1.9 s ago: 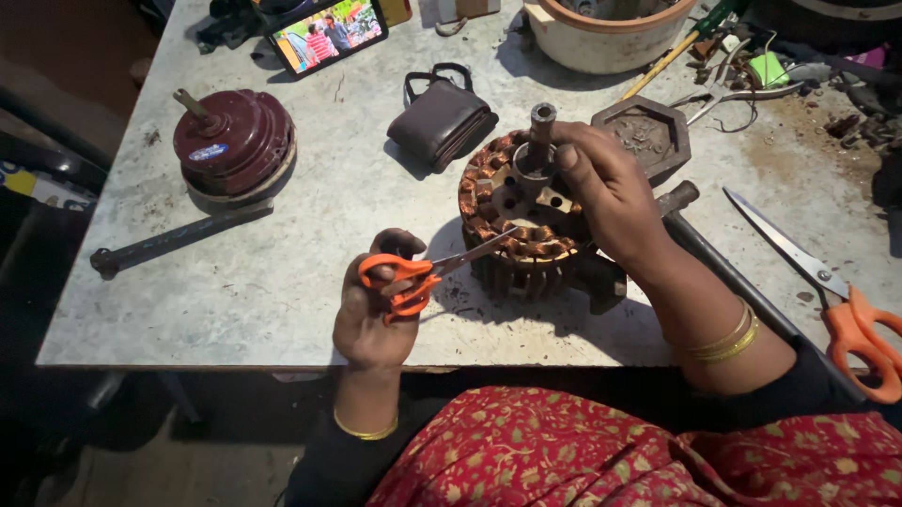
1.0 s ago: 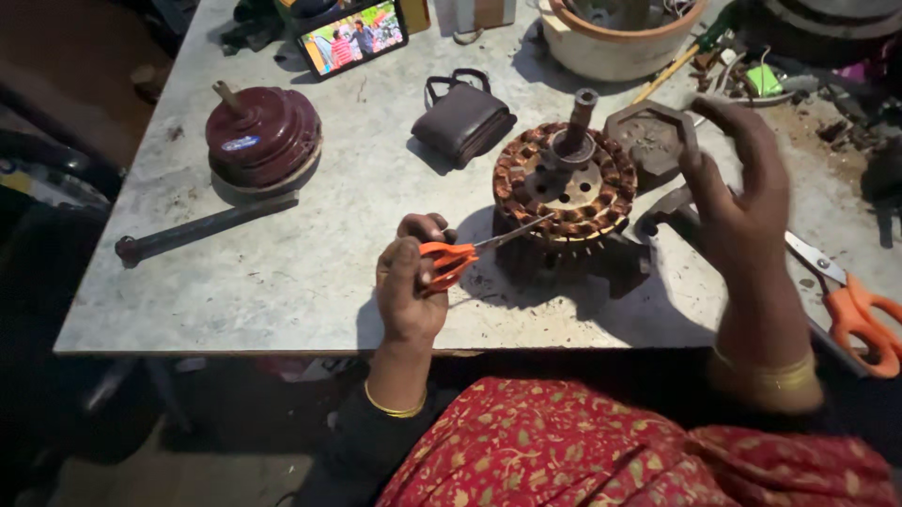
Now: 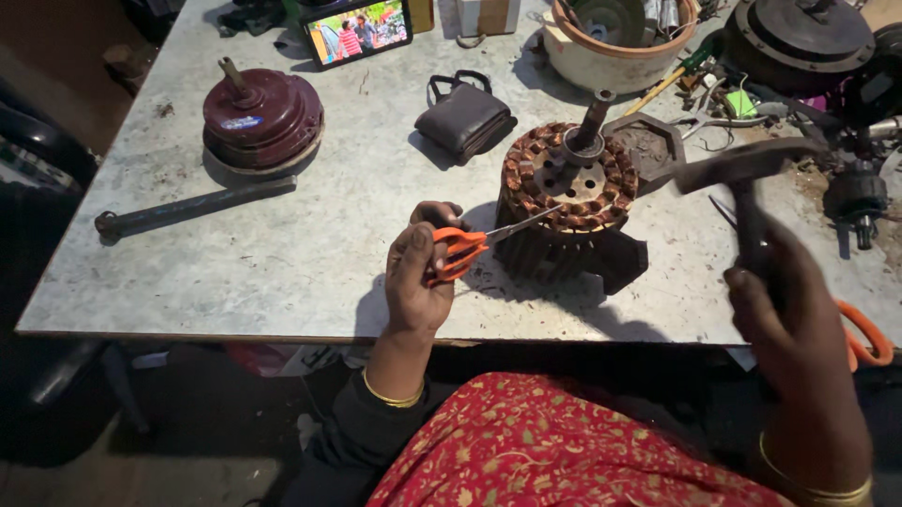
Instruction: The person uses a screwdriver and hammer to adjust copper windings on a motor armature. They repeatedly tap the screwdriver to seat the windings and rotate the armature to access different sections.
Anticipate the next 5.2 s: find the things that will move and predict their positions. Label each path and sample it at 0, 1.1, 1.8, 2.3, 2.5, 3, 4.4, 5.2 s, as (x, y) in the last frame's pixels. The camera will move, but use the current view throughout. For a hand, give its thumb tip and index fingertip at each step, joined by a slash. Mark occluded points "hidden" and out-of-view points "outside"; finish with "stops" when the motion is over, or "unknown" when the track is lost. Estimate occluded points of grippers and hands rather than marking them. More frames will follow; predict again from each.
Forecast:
dark-handled claw hammer: (754, 242) (848, 193) (676, 240) (829, 195) (658, 260) (672, 238) (737, 223) (647, 250)
left hand: (417, 230)/(437, 262) (416, 235)/(441, 253) (420, 236)/(444, 263) (419, 239)/(441, 267) (420, 239)/(441, 264) (414, 241)/(435, 273) (457, 285)/(454, 300) (418, 256)/(443, 287)
right hand: (732, 280)/(757, 225) (750, 248)/(786, 167) (689, 286)/(670, 245) (731, 274)/(739, 190) (680, 279)/(667, 207) (688, 287)/(679, 244) (716, 273)/(723, 201) (657, 284)/(639, 222)

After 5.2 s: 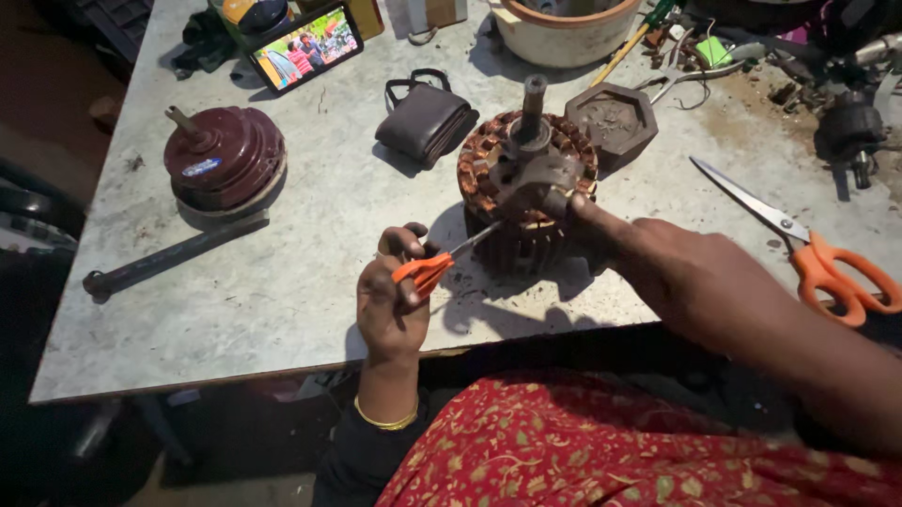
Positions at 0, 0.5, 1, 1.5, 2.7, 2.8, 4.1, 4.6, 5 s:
small orange-handled scissors: (445, 259) (442, 254) (440, 255) (443, 259) (422, 259) (422, 259) (419, 261) (414, 258) (405, 253)
dark-handled claw hammer: (613, 234) (629, 230) (657, 214) (713, 207) (694, 199) stops
left hand: (376, 279)/(412, 304) (366, 288)/(407, 294) (384, 311)/(415, 287) (389, 283)/(410, 297) (359, 264)/(375, 292) (356, 263)/(374, 292) (354, 266)/(373, 296) (351, 264)/(368, 291) (343, 277)/(372, 279)
right hand: (635, 265)/(605, 203) (647, 266)/(603, 203) (655, 257)/(639, 193) (703, 228)/(702, 177) (559, 206)/(536, 120) (566, 230)/(540, 110) (556, 238)/(550, 77) (526, 253)/(556, 101) (536, 245)/(559, 94)

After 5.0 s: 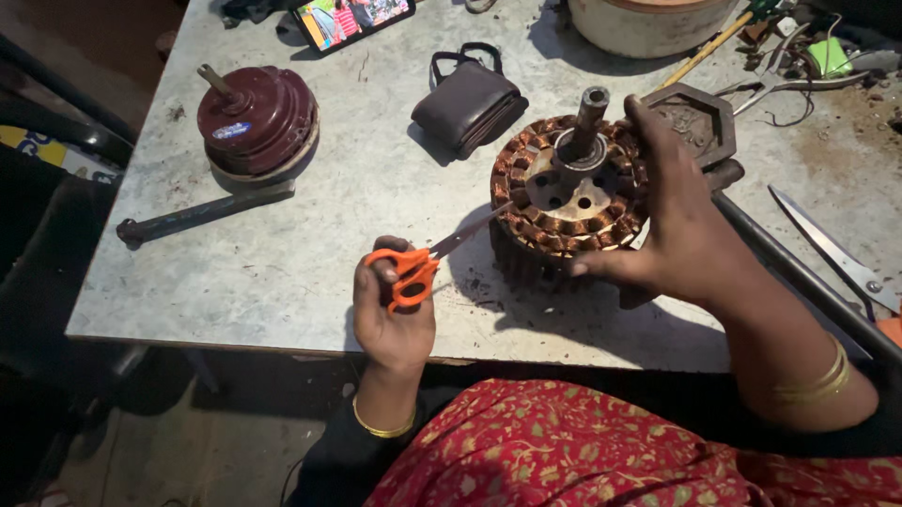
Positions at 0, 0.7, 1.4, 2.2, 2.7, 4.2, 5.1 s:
small orange-handled scissors: (428, 256) (423, 267) (442, 284) (447, 287) (457, 293) (462, 285) (455, 277)
left hand: (360, 274)/(390, 280) (418, 303)/(400, 286) (425, 335)/(418, 308) (439, 332)/(427, 322) (443, 342)/(436, 337) (417, 330)/(432, 312) (381, 286)/(412, 275)
right hand: (576, 277)/(638, 103) (648, 154)/(672, 71) (638, 155)/(670, 70) (639, 153)/(665, 76) (640, 159)/(665, 77) (641, 165)/(615, 116) (626, 154)/(610, 112)

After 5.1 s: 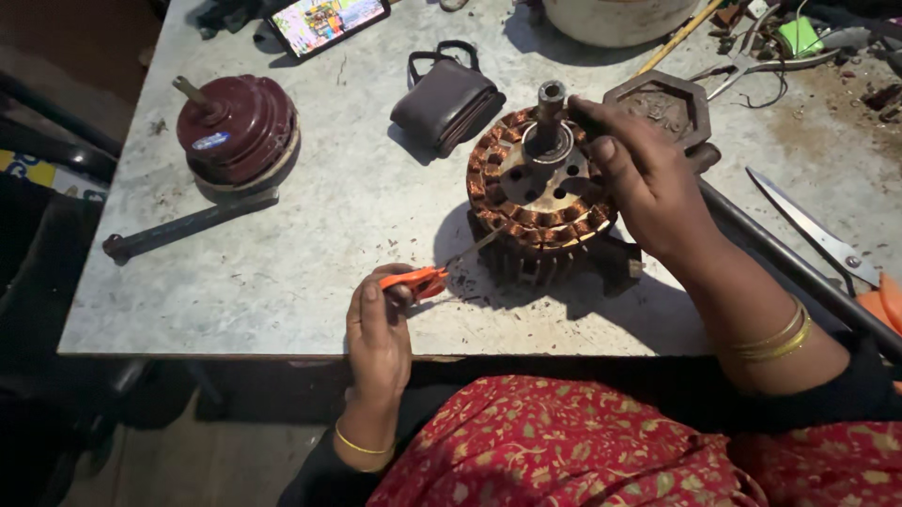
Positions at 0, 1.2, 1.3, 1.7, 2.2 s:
left hand: (367, 285)/(398, 272) (374, 293)/(408, 298) (375, 298)/(407, 294) (369, 296)/(410, 293) (362, 271)/(412, 280)
right hand: (595, 141)/(580, 100) (615, 138)/(591, 99) (614, 137)/(590, 98) (608, 143)/(587, 104) (603, 144)/(585, 105)

